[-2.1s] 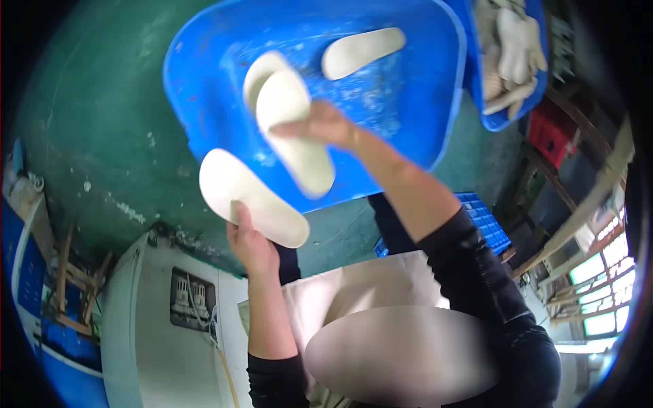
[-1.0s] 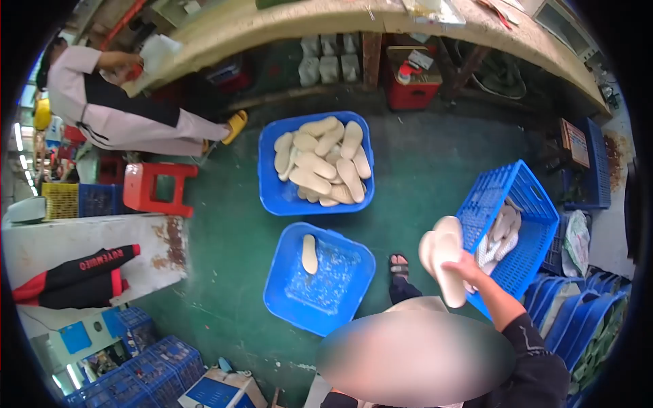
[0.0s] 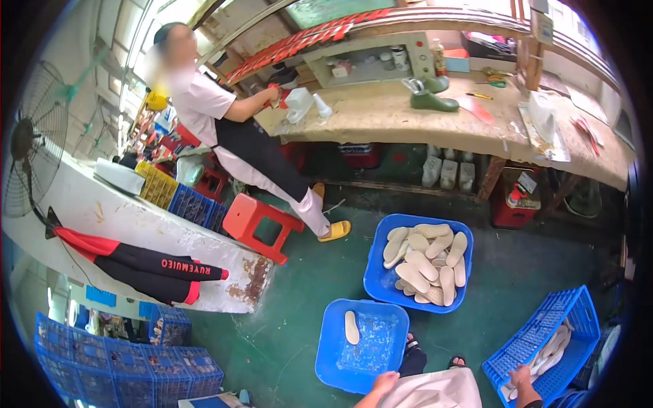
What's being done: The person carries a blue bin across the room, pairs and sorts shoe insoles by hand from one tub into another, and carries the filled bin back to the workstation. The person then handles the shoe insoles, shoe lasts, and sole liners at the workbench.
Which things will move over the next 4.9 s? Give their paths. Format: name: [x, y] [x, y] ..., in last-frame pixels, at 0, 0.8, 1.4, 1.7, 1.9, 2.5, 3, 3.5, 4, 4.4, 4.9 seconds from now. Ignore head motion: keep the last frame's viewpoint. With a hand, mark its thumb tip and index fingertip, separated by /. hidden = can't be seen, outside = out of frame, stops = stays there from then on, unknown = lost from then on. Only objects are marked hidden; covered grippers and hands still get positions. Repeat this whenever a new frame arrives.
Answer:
cream insole with bumpy underside: [352, 327] [352, 327] [356, 329] [370, 307] [389, 263] [399, 293] stops
blue bin full of insoles: [419, 262] [419, 262] [419, 262] [419, 262] [419, 262] [423, 259] [453, 261] [479, 271] [552, 290] [614, 278] hidden
left hand: [399, 373]/[395, 373] [368, 332]/[358, 332] [357, 327]/[349, 325] [370, 309]/[363, 308] [381, 276]/[371, 270] [374, 258]/[372, 256] [372, 292]/[369, 285] [378, 287]/[377, 276] [476, 231]/[479, 223] [566, 214]/[567, 206] [606, 177]/[605, 174]
right hand: [511, 373]/[518, 368] [489, 328]/[492, 328] [474, 333]/[476, 333] [467, 291]/[475, 284] [453, 277]/[459, 266] [472, 265]/[474, 269] [531, 271]/[531, 273] [558, 293]/[557, 295] [563, 359]/[562, 360] unknown

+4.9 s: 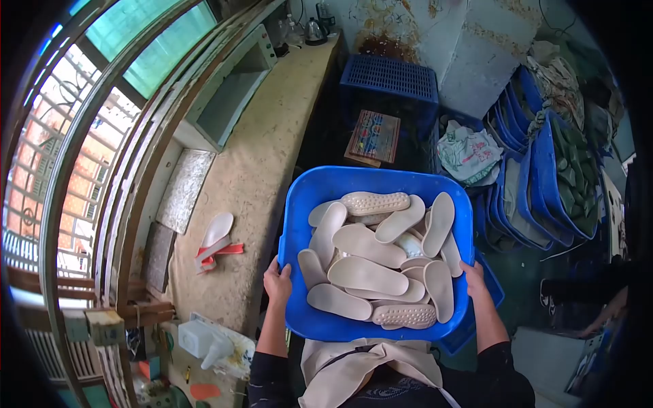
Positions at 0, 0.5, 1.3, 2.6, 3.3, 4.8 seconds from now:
blue bin full of insoles: [377, 255] [373, 156] [390, 62] [330, 55] stops
pale pink insole with bumpy underside: [216, 233] [216, 233] hidden [199, 233] [193, 246] [193, 246]
red sandal strap: [216, 254] [216, 254] [216, 254] [216, 254] [220, 241] [240, 213]
left hand: [288, 266]/[283, 256] [290, 159]/[285, 151] [353, 64]/[348, 62] [305, 281]/[303, 287] [337, 306]/[346, 307] [305, 289]/[310, 295]
right hand: [461, 263]/[460, 257] [460, 214]/[459, 213] [452, 103]/[454, 108] [214, 231]/[206, 220] [212, 238]/[214, 240] [236, 208]/[232, 212]

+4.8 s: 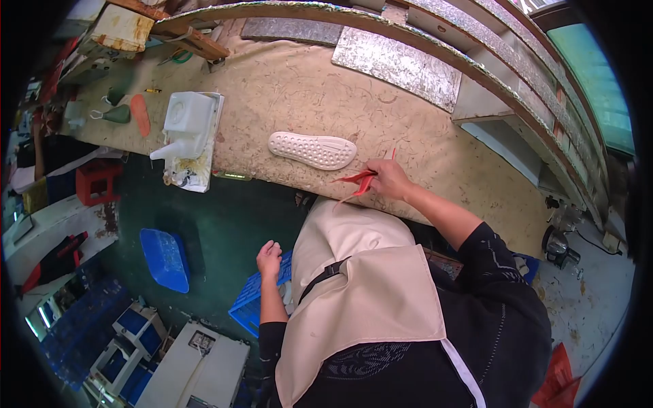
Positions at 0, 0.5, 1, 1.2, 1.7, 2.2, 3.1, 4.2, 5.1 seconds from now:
pale pink insole with bumpy underside: [312, 150] [305, 149] [441, 186] [507, 214] [523, 183] [533, 160] stops
red sandal strap: [362, 180] [326, 163] [425, 208] [487, 224] [532, 167] [532, 174] stops
orange sole liner: [140, 115] [140, 115] [140, 115] [140, 115] [140, 115] [140, 115] [140, 115] [140, 115] [138, 181]
yellow utility knife: [152, 91] [152, 91] [152, 91] [152, 91] [152, 91] [152, 91] [152, 91] [142, 104] hidden
left hand: [278, 244]/[273, 241] [280, 254]/[275, 251] [277, 243]/[277, 241] [297, 233]/[297, 231] [355, 237]/[343, 229] [340, 286]/[340, 289] [249, 292]/[252, 293] [128, 207]/[128, 205] [97, 101]/[99, 104]
right hand: [369, 182]/[364, 175] [330, 170]/[332, 156] [432, 218]/[439, 213] [493, 235]/[497, 235] [537, 170]/[541, 161] [448, 203]/[450, 191] [128, 136]/[129, 128] [138, 109]/[143, 100] [130, 198]/[138, 196]

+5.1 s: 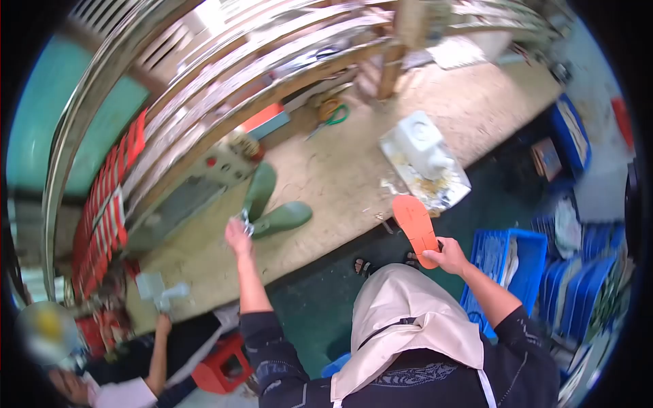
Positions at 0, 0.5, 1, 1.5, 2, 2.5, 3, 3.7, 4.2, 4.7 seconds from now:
orange sole liner: [416, 231] [492, 269] [526, 272] [518, 302] [559, 216] [569, 190] [575, 151] [572, 125] [560, 93] [540, 80]
green shoe last: [281, 218] [406, 225] [538, 146] [500, 66] [499, 69] [479, 57] [467, 61] [473, 66] [471, 52] [470, 55]
green shoe last: [258, 193] [329, 197] [524, 121] [493, 54] [494, 61] [473, 50] [458, 44] [458, 50] stops
left hand: [231, 218]/[238, 222] [274, 206]/[300, 212] [545, 87]/[550, 103] [499, 32]/[503, 35] [494, 42]/[499, 46] [475, 34]/[477, 33] [473, 39]/[466, 38] [489, 68]/[480, 53] [500, 61]/[494, 61] [544, 165]/[540, 170]
right hand: [425, 252]/[427, 246] [492, 285]/[496, 279] [525, 284]/[526, 286] [521, 304]/[521, 304] [562, 222]/[561, 225] [572, 191]/[572, 196] [578, 154]/[579, 160] [576, 132]/[576, 134] [567, 99]/[568, 100] [547, 82]/[547, 81]

